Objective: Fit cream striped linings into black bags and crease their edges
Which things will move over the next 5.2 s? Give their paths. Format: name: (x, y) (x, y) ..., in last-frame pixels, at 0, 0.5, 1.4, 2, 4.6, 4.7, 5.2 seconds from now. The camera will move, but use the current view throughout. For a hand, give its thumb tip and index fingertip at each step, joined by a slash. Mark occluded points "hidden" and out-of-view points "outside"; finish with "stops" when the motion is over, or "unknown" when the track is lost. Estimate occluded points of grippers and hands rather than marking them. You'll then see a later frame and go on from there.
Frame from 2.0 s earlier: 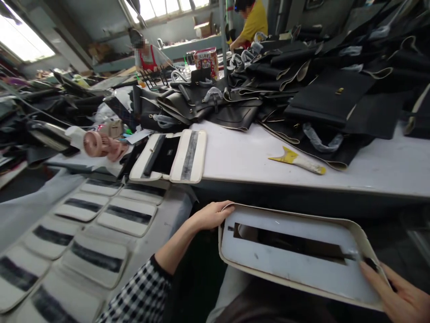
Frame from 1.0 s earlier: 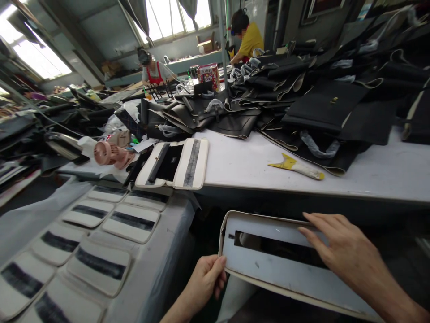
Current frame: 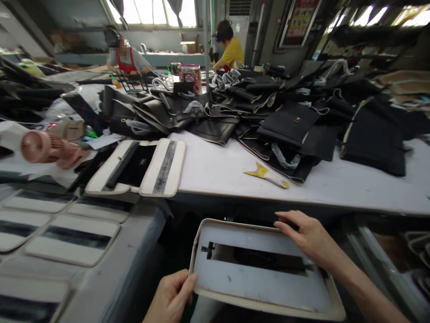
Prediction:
black bag with cream rim and plastic form: (262, 267) (224, 245) hidden hidden (266, 289) (265, 291) (262, 297)
cream striped lining with black pocket: (163, 167) (163, 167) (160, 156) (95, 107) hidden (270, 258) (269, 264)
left hand: (197, 272)/(186, 301) (167, 220)/(160, 203) (142, 178)/(154, 167) (26, 96)/(60, 107) (183, 233)/(201, 229) (183, 233)/(200, 229) (188, 234)/(202, 229)
right hand: (276, 223)/(273, 217) (247, 212)/(245, 206) (161, 185)/(161, 186) (154, 198)/(157, 193) unknown

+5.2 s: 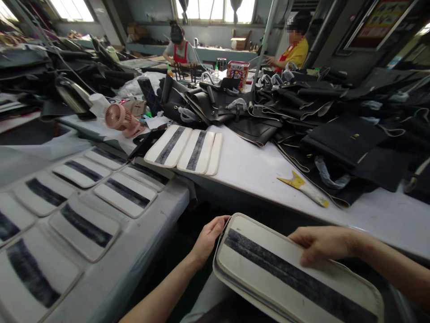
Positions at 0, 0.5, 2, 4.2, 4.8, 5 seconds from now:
black bag with cream rim and plastic form: (282, 301) (282, 306) (285, 276) hidden hidden (289, 289)
cream striped lining with black pocket: (297, 274) (308, 277) (294, 272) (297, 276) stops
left hand: (224, 218)/(233, 218) (224, 218)/(234, 218) (220, 226)/(229, 221) unknown
right hand: (310, 269)/(289, 265) (315, 267)/(292, 262) (241, 256)/(233, 232) (238, 266)/(232, 237) (239, 267)/(230, 241) (239, 270)/(230, 243)

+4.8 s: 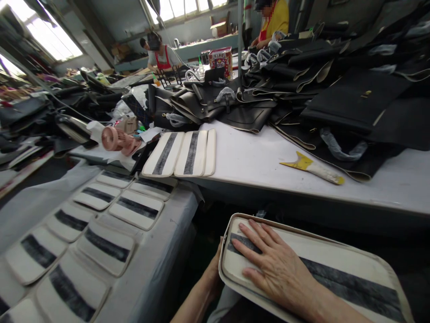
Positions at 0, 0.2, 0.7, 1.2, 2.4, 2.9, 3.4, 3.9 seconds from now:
black bag with cream rim and plastic form: hidden (306, 285) (308, 285) (314, 288) (315, 289) (313, 285) (312, 289) (310, 294)
cream striped lining with black pocket: (314, 271) (314, 272) (315, 272) (320, 274) (320, 275) (318, 271) (316, 273) (318, 281)
right hand: (247, 268)/(233, 242) (248, 270)/(233, 245) (248, 269)/(234, 244) (248, 270)/(234, 243) (248, 271)/(241, 232) (246, 271)/(242, 231) (247, 273)/(238, 234) (249, 296)/(240, 237)

